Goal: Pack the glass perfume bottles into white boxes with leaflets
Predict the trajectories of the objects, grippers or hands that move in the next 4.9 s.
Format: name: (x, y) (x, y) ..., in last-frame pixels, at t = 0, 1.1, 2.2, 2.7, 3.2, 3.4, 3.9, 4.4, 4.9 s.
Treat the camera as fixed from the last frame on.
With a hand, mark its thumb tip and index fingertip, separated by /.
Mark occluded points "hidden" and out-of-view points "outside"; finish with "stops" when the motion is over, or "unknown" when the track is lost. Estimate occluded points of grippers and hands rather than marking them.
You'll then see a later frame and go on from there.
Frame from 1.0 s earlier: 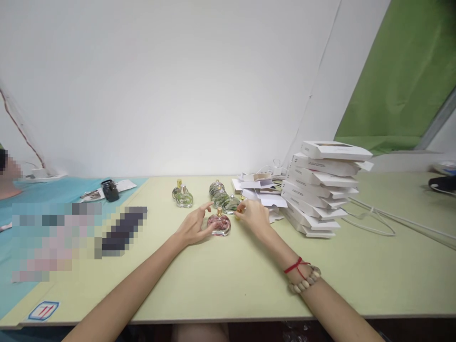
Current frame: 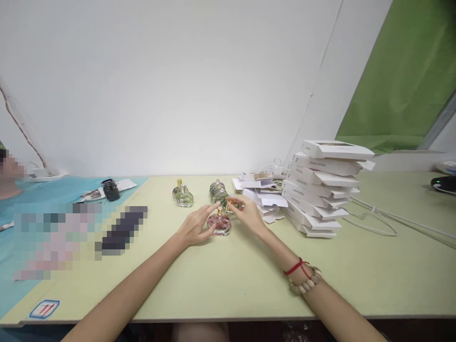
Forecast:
pink glass perfume bottle: (220, 225) (221, 225) (184, 201) (182, 191) (178, 188) (178, 192) stops
gold perfume cap: (228, 205) (221, 212) (184, 191) (182, 184) stops
green glass perfume bottle: (232, 203) (232, 203) (232, 203) (232, 203) (234, 205) (227, 209) (218, 216) stops
left hand: (215, 225)/(219, 204) (217, 225)/(214, 223) (191, 203)/(172, 185) (188, 193)/(175, 184) (192, 195)/(184, 180) (212, 210)/(212, 196) (221, 216)/(213, 213) (220, 214)/(213, 211) (219, 218)/(214, 217)
right hand: (229, 205)/(226, 200) (219, 216)/(219, 209) (216, 220)/(212, 211) (215, 225)/(209, 215) (233, 208)/(236, 195) (225, 215)/(225, 206) (236, 204)/(234, 206) (252, 214)/(245, 209) (248, 207)/(242, 200)

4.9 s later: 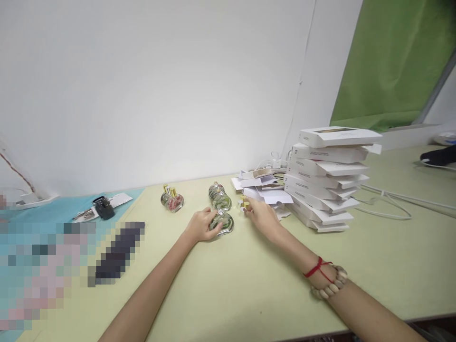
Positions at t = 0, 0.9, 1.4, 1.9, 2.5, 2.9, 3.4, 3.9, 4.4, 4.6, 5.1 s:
right hand: (251, 208)/(243, 201) (224, 215)/(219, 213) (223, 215)/(222, 213) (224, 217)/(221, 206) (225, 214)/(221, 202) (224, 215)/(220, 205) (224, 215)/(219, 210) stops

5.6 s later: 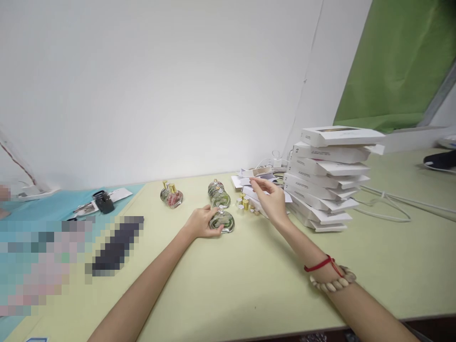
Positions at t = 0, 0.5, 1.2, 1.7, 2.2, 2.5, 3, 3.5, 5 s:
green glass perfume bottle: (223, 222) (223, 223) (222, 222) (222, 223) (221, 223) (219, 219) (186, 206) (170, 201) (172, 203)
pale gold perfume cap: (239, 205) (237, 208) (220, 207) (220, 210) (220, 211) (218, 207) (186, 196) (169, 190) (170, 192)
green glass perfume bottle: (222, 199) (222, 199) (222, 199) (222, 199) (222, 199) (222, 199) (222, 199) (222, 199) (214, 213)
left hand: (222, 227)/(217, 217) (223, 227)/(217, 218) (223, 227)/(219, 215) (222, 227)/(219, 215) (222, 227)/(219, 213) (221, 224)/(216, 213) (189, 207)/(183, 204) (180, 204)/(164, 195) (216, 221)/(207, 202)
right hand: (253, 184)/(249, 181) (239, 212)/(235, 209) (225, 207)/(220, 200) (225, 208)/(221, 205) (225, 211)/(218, 204) (227, 218)/(222, 195) (221, 225)/(211, 221) (225, 218)/(218, 207) (221, 225)/(221, 199)

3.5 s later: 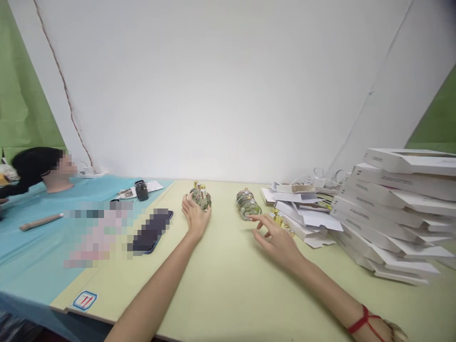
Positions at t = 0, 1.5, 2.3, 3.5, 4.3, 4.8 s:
green glass perfume bottle: (250, 211) (245, 223) (241, 225) (259, 242) stops
small silver spray nozzle: hidden hidden (281, 223) (261, 215) (260, 227) (261, 228)
left hand: (209, 206)/(195, 194) (246, 231)/(238, 210) (246, 232)/(236, 211) (262, 248)/(257, 240) stops
right hand: (258, 231)/(250, 218) (252, 237)/(253, 209) (290, 233)/(281, 225) (264, 221)/(257, 215) (263, 231)/(256, 225) (263, 232)/(256, 225)

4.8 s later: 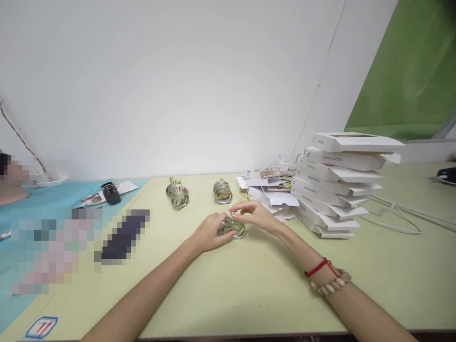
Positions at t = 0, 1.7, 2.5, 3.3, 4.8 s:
left hand: (236, 233)/(232, 223) (235, 232)/(231, 224) (232, 230)/(235, 208) (229, 222)/(227, 202) (232, 217)/(232, 212)
right hand: (234, 217)/(229, 212) (235, 219)/(229, 208) (248, 209)/(241, 197) (246, 211)/(240, 201) (241, 205)/(235, 202)

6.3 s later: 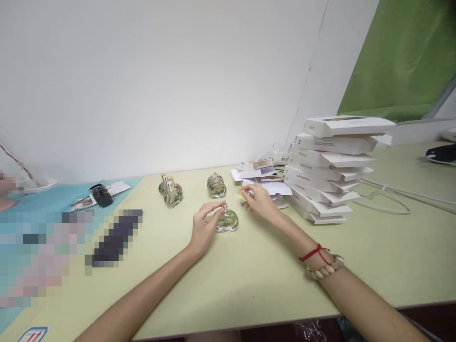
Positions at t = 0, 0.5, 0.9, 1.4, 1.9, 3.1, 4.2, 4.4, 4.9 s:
silver perfume cap: hidden hidden hidden hidden hidden hidden hidden (240, 209) (234, 201)
right hand: (243, 192)/(241, 193) (240, 195)/(238, 194) (232, 210)/(231, 204) (225, 212)/(224, 206) (228, 206)/(221, 198) (227, 207)/(221, 202) (227, 208)/(219, 199) (232, 194)/(226, 192) (235, 198)/(233, 197)

